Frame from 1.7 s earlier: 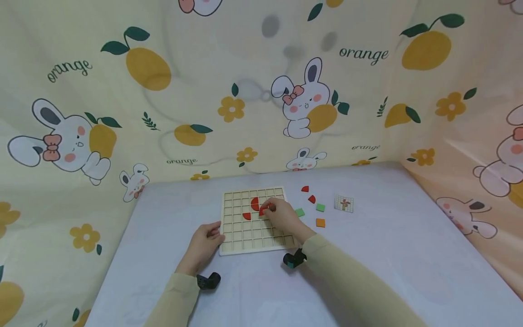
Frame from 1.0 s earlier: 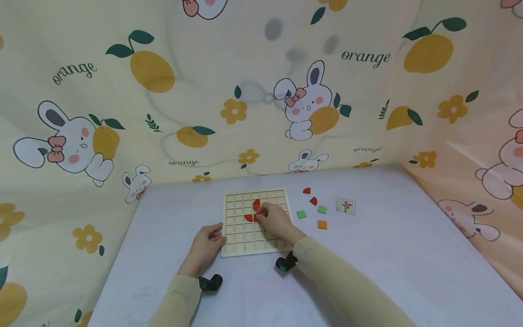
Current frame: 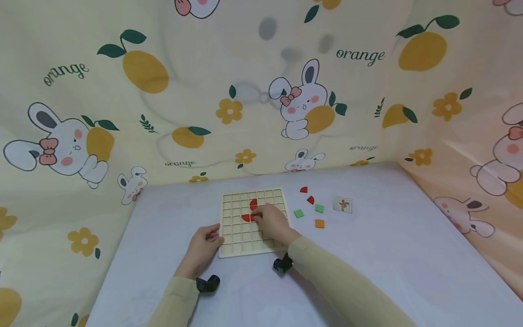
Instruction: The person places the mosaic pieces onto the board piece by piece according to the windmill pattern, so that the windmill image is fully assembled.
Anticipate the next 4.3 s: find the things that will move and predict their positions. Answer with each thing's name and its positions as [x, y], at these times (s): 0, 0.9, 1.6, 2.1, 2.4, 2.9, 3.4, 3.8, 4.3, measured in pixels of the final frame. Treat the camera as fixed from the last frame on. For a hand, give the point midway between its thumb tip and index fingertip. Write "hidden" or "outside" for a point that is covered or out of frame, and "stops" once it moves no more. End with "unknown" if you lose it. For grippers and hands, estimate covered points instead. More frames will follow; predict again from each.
right hand: [258, 217] [266, 208] [259, 219] [280, 201] [285, 199] [301, 192] [315, 199] stops

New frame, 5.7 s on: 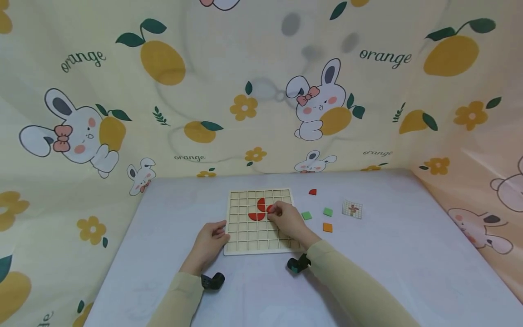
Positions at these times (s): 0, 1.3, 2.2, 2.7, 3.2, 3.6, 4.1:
right hand: [274, 215] [273, 219] [289, 202] [312, 191] [314, 196] [316, 200] [317, 202]

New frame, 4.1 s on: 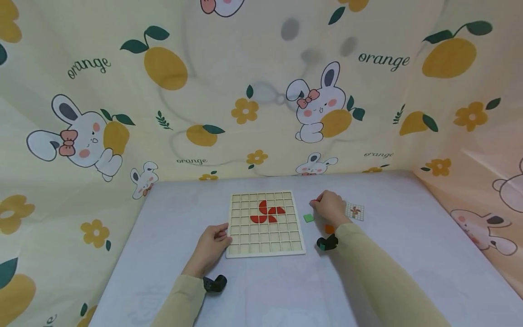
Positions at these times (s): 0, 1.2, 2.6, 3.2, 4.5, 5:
red quarter-circle tile: [317, 200] [307, 201] [273, 227] stops
right hand: [319, 204] [310, 204] [280, 224] [279, 225] [288, 216] [313, 216]

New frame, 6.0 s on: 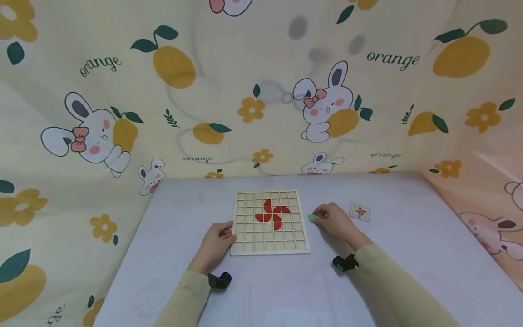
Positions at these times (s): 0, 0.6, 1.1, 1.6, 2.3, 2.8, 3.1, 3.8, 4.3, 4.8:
green square tile: [313, 217] [311, 216] [291, 215] [273, 222] [268, 226] stops
right hand: [318, 217] [318, 215] [298, 214] [280, 221] [274, 225] [273, 226] [272, 226] [307, 215] [334, 222] [338, 229]

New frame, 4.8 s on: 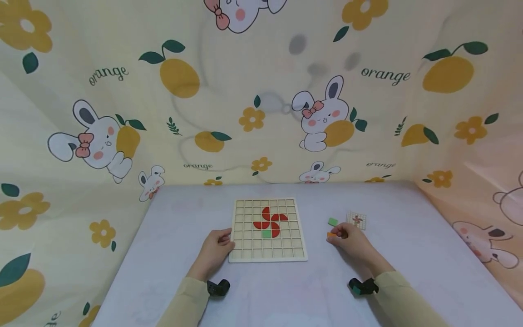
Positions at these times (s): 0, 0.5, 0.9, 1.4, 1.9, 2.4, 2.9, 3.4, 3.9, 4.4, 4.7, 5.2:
orange square tile: [332, 236] [332, 235] [332, 235] [321, 229] [296, 232] [277, 233] [267, 239] stops
right hand: [335, 236] [335, 236] [337, 235] [328, 226] [303, 227] [283, 231] [274, 237] [273, 239] [272, 241] [273, 241] [287, 227] [324, 218]

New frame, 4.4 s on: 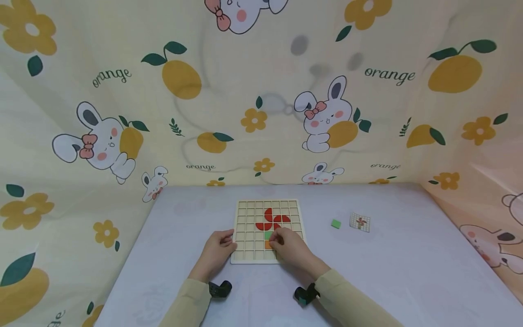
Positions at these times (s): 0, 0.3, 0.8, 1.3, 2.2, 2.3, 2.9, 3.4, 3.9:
green square tile: [336, 223] [336, 223] [336, 223] [336, 223] [334, 225] [334, 225] [306, 230] [280, 241] [270, 252]
right hand: [275, 243] [289, 228] [327, 220] [340, 223] [340, 230] [340, 229] [313, 228] [287, 239] [275, 250]

